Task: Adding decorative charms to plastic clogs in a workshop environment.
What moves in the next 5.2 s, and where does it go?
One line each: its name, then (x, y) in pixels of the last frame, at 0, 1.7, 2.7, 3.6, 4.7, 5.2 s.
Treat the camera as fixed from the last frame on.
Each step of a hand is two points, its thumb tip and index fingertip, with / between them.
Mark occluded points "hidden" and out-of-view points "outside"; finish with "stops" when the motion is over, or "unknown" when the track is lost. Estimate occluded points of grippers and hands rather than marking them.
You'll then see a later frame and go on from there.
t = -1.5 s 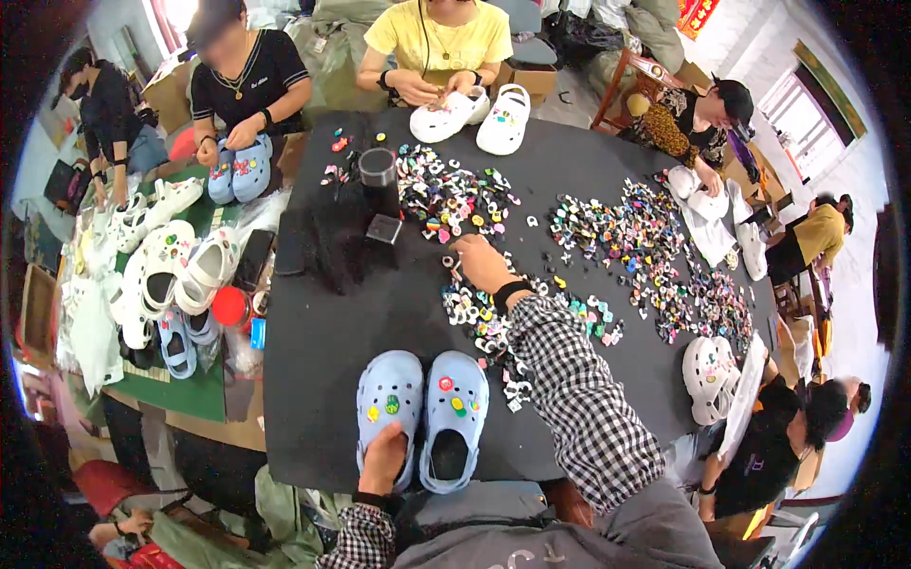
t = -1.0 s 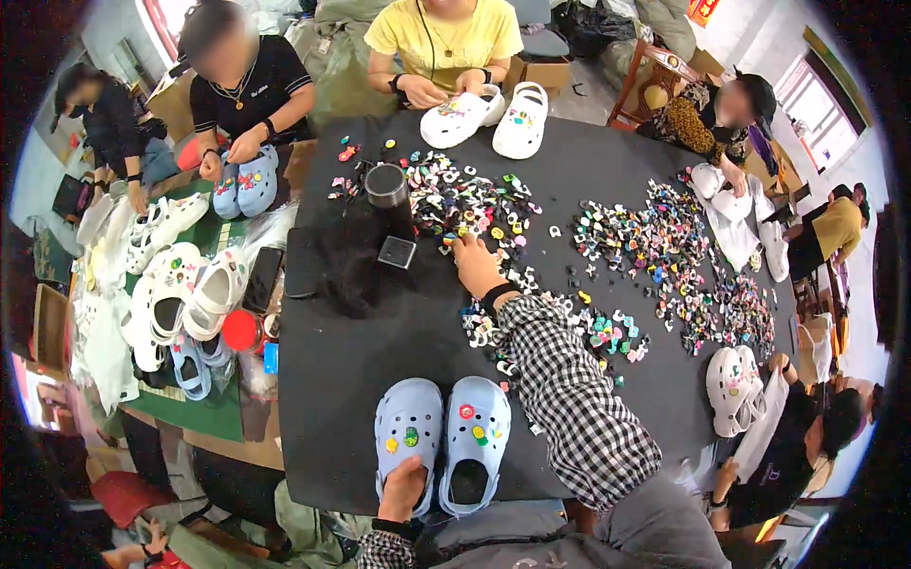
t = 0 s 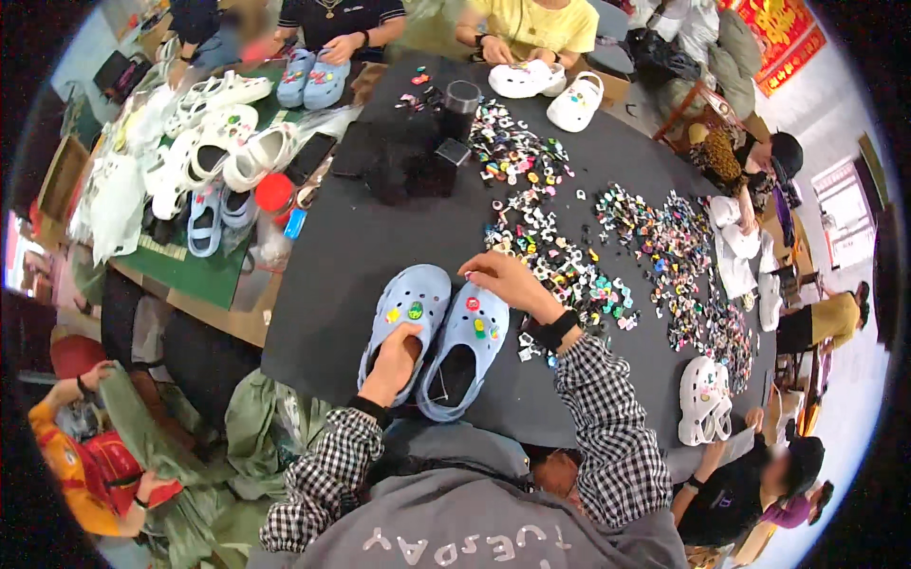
light blue clog with green and yellow charms: (407, 324) (410, 322) (410, 326) (413, 349) stops
small pink charm: (468, 275) (436, 300) hidden hidden hidden hidden
green woven sack: (278, 427) (278, 427) (278, 427) (306, 417) (338, 464) (330, 465)
left hand: (423, 342)/(423, 334) (437, 339)/(439, 326) (433, 317)/(447, 313) (352, 450)/(333, 442) (423, 500)/(420, 492) (399, 478)/(393, 464)
right hand: (473, 277)/(466, 272) (448, 296)/(440, 251) (451, 320)/(440, 286) (455, 410)/(437, 392) (402, 465)/(395, 461) (369, 447)/(358, 444)

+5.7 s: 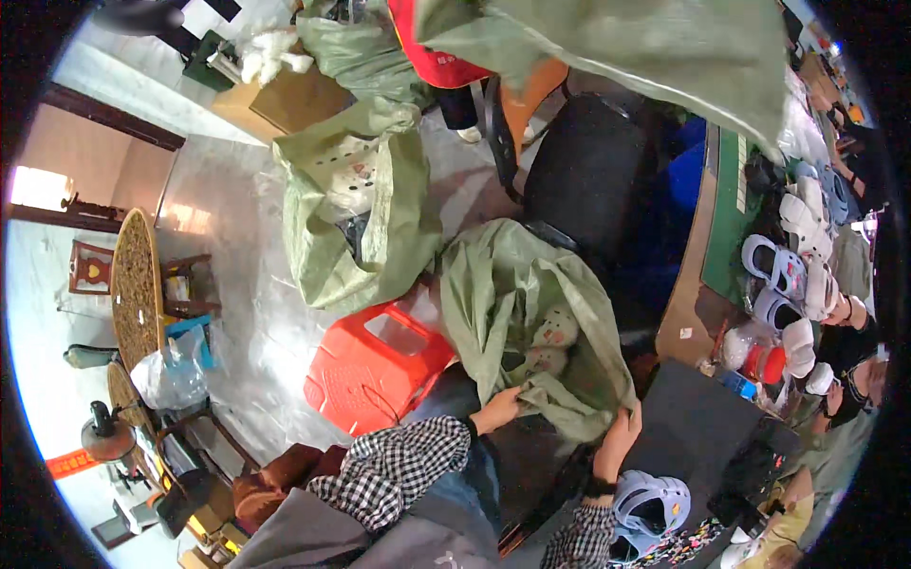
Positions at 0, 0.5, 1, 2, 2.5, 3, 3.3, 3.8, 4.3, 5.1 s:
light blue clog with green and yellow charms: (653, 501) (653, 501) (653, 501) (653, 501) (662, 484) (661, 480) (650, 484) (650, 481) stops
light blue clog with round red charm: (635, 539) (635, 539) (635, 539) (635, 539) (635, 539) (636, 535) (627, 537) (625, 533) (625, 533) (623, 525)
green woven sack: (537, 327) (617, 417) stops
left hand: (520, 408)/(525, 393) (494, 375)/(470, 330) (428, 367)/(435, 358) (622, 471)/(643, 465) (626, 499)/(650, 474) (627, 496)/(634, 480) (616, 501)/(618, 486) (615, 503)/(619, 482) (613, 509)/(641, 478) (615, 499)/(637, 488)
right hand: (619, 409)/(622, 393) (582, 425)/(612, 398) (496, 511)/(512, 489) (527, 562)/(545, 556) (558, 557)/(576, 553) (584, 524)/(599, 522) (579, 527)/(589, 527) (581, 525)/(589, 524) stops

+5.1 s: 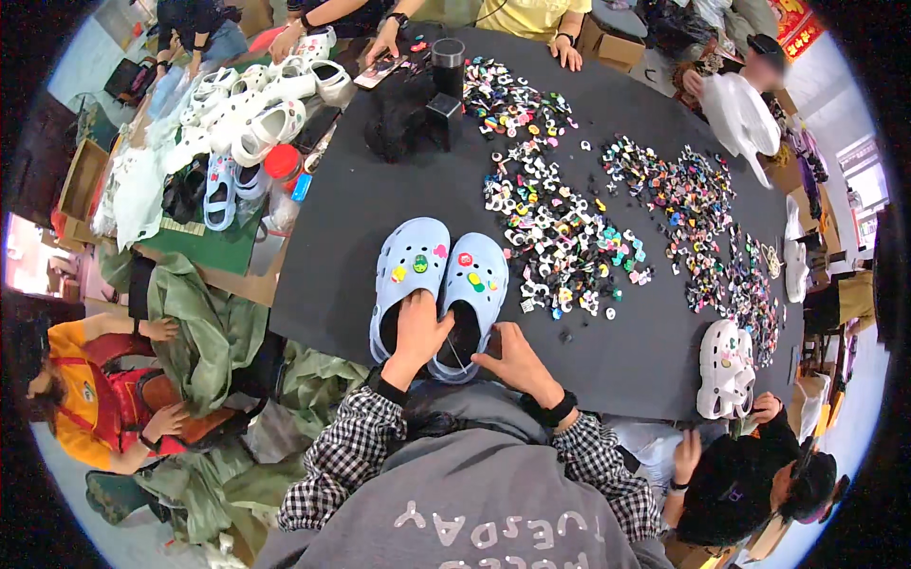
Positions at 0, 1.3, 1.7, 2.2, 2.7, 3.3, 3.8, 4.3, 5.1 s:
left hand: (449, 313)/(431, 290) (452, 324)/(423, 309) (448, 326)/(419, 305) (444, 328)/(417, 298) (428, 346)/(415, 307) (367, 331)/(363, 309) (387, 341)/(365, 308) unknown
right hand: (476, 358)/(497, 327) (506, 352)/(509, 328) (563, 341)/(566, 326) (563, 346)/(571, 331) (563, 345)/(568, 330) (560, 341)/(566, 327) (497, 368)/(486, 340) (451, 373)/(450, 366) (427, 367)/(409, 346)

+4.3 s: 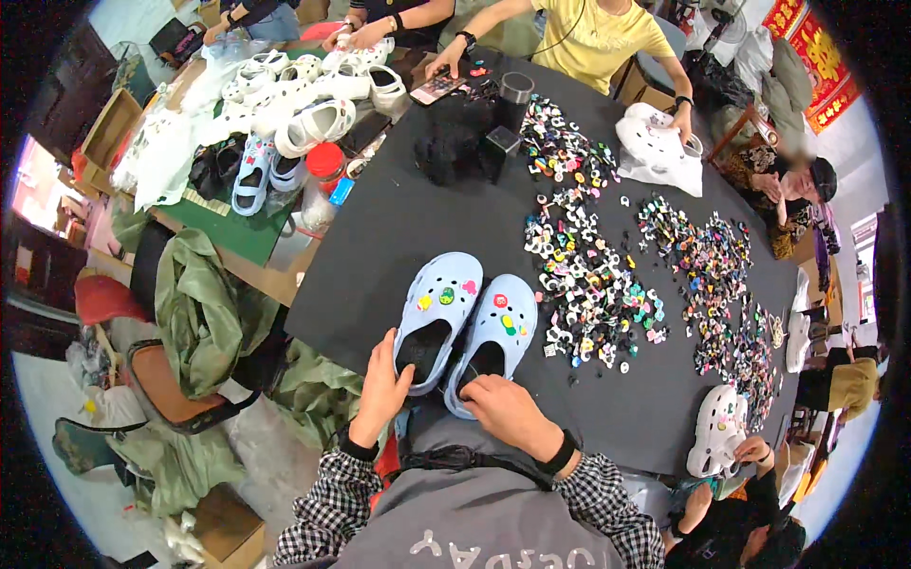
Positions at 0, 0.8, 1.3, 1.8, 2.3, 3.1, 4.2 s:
light blue clog with green and yellow charms: (437, 317) (440, 317) (440, 314) (435, 320) (381, 307) (199, 103) (233, 111)
light blue clog with round red charm: (494, 341) (497, 334) (498, 329) (501, 320) (461, 278) (259, 120) (251, 115)
right hand: (469, 406)/(469, 399) (444, 396)/(429, 373) (431, 388)/(436, 372) (440, 377)/(456, 361) (407, 325)/(418, 301) (177, 99)/(199, 85) (463, 445)/(456, 425)

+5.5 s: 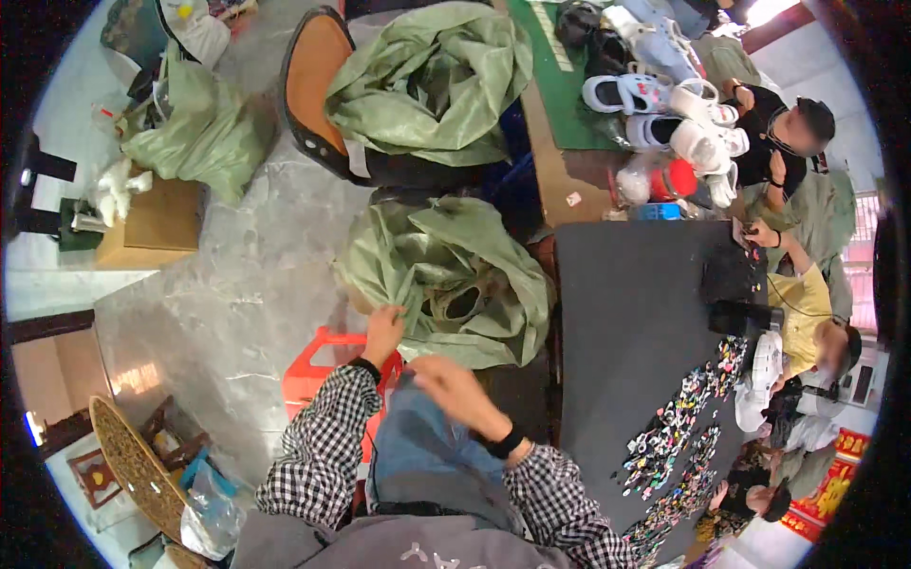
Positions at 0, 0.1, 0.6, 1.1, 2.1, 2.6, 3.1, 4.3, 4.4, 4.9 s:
green woven sack: (447, 282) (446, 282) (433, 279) (418, 290) (440, 278) stops
pair of white clogs with charms: hidden hidden hidden (456, 298) (440, 288) (615, 326) (620, 317) (647, 341) (657, 351) (645, 331)
clear plastic bag: hidden hidden hidden (453, 296) (441, 295) (645, 374) (623, 344) (643, 351) (650, 362) (632, 338)
left hand: (402, 319)/(403, 308) (415, 313)/(417, 300) (375, 312)/(356, 286) (352, 349)/(329, 317) (377, 322)/(387, 308) (546, 365)/(539, 344) (571, 294)/(541, 256) (551, 396)/(555, 390) (553, 403)/(554, 401) (547, 380)/(526, 384)
right hand: (421, 379)/(413, 370) (448, 334)/(447, 325) (458, 332)/(467, 325) (451, 304)/(456, 306) (497, 329)/(491, 337) (616, 419)/(626, 411) (570, 443)/(576, 428) (654, 391)/(660, 394) (640, 393)/(638, 398) (574, 379)/(549, 385)

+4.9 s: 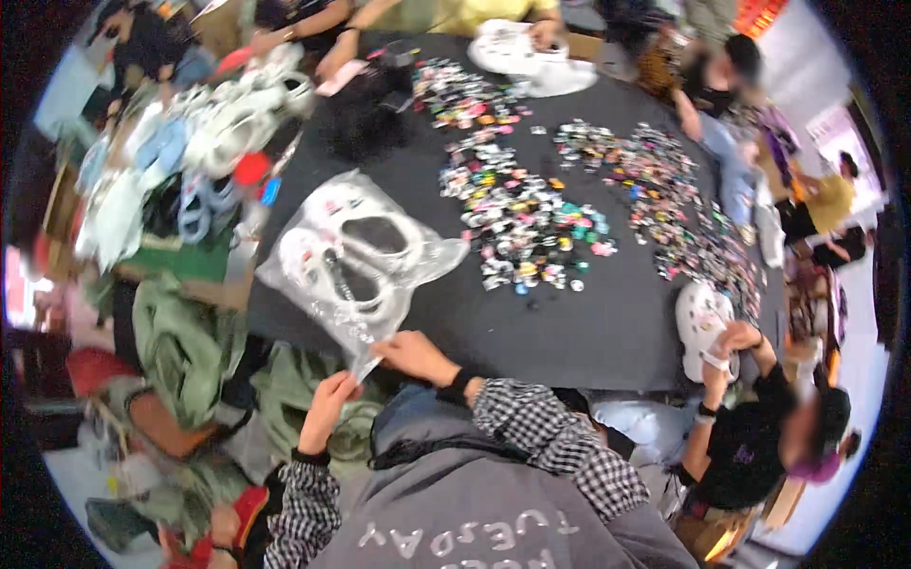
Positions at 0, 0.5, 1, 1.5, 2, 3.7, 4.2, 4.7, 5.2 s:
pair of white clogs with charms: (353, 256) (354, 251) (355, 251) (355, 249) (355, 252) (365, 270) (400, 329) (416, 316) (481, 281)
clear plastic bag: (359, 270) (364, 270) (362, 270) (363, 265) (368, 267) (373, 283) (419, 319) (360, 307) (303, 304)
left hand: (354, 378)/(356, 394) (367, 383)/(372, 396) (349, 382)/(348, 393) (342, 378)/(340, 390) (370, 334)/(348, 298) (292, 302)/(292, 287) (327, 262)/(339, 262) (256, 277)/(266, 280) (205, 322)/(204, 309)
right hand: (374, 345)/(390, 360) (367, 382)/(368, 381) (420, 301)/(428, 309) (469, 247)/(473, 259) (422, 297)/(420, 300) (429, 319)/(416, 300) (484, 360)/(467, 351) (508, 347)/(504, 341) (541, 335)/(538, 327)

